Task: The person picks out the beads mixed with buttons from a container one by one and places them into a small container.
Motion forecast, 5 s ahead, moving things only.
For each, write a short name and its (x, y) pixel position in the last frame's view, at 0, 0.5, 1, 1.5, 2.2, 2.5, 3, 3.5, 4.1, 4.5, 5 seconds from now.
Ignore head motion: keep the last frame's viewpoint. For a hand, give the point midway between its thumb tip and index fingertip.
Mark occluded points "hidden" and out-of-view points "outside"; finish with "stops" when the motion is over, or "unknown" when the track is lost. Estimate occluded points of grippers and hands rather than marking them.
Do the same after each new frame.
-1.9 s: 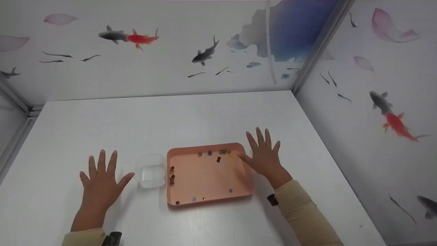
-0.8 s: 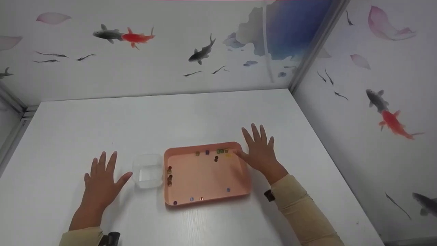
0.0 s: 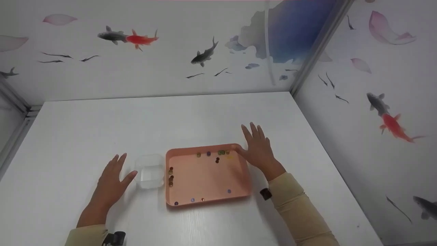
right hand: (241, 137) (238, 134) (235, 131) (234, 129) (233, 132) (232, 136) (230, 142) (230, 147) (231, 149) stops

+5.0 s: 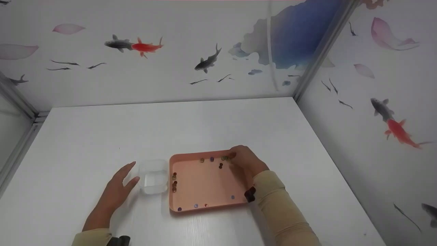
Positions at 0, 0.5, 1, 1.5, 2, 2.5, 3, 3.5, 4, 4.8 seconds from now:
yellow-green bead: (230, 158) (228, 158) (226, 158) (225, 158) (225, 158) (224, 157) (221, 155) (217, 154) (212, 153) (198, 153)
right hand: (232, 157) (232, 158) (230, 158) (229, 158) (228, 159) (228, 156) (224, 155) (218, 153) (213, 152) (199, 151)

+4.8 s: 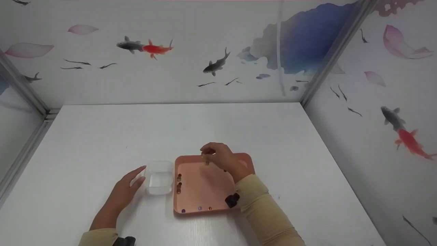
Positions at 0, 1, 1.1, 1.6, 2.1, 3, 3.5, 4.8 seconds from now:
yellow-green bead: (203, 155) (186, 160) (184, 160) (177, 163) (170, 165) (161, 169) (158, 169) hidden
right hand: (205, 154) (188, 159) (186, 159) (179, 162) (173, 163) (163, 168) (161, 169) (158, 165)

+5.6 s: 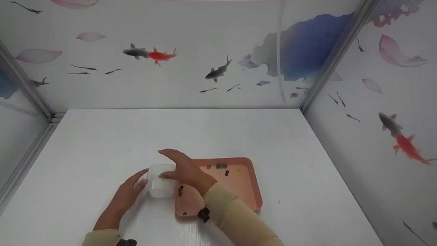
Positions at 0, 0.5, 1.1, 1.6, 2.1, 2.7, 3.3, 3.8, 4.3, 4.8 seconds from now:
right hand: (164, 164) (173, 160) (184, 157) (191, 156) (200, 153) (209, 149) (216, 150) (221, 151) (226, 152) (226, 154)

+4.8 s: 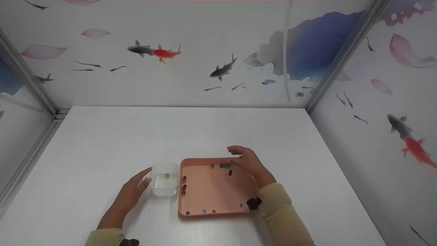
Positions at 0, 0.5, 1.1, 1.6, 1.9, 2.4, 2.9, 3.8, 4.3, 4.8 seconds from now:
right hand: (230, 154) (231, 158) (232, 161) (232, 162) (233, 164) (231, 167) (231, 168) (230, 166) stops

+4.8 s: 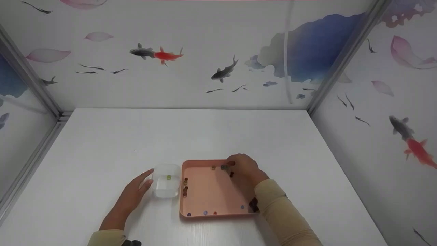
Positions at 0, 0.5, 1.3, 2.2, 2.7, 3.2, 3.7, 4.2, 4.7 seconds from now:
green bead: (228, 167) (226, 165) (223, 164) (217, 163) (211, 163) (203, 164) (198, 165) (190, 168) (182, 169)
right hand: (230, 166) (230, 164) (225, 162) (218, 162) (212, 161) (204, 162) (199, 164) (191, 166) (185, 168)

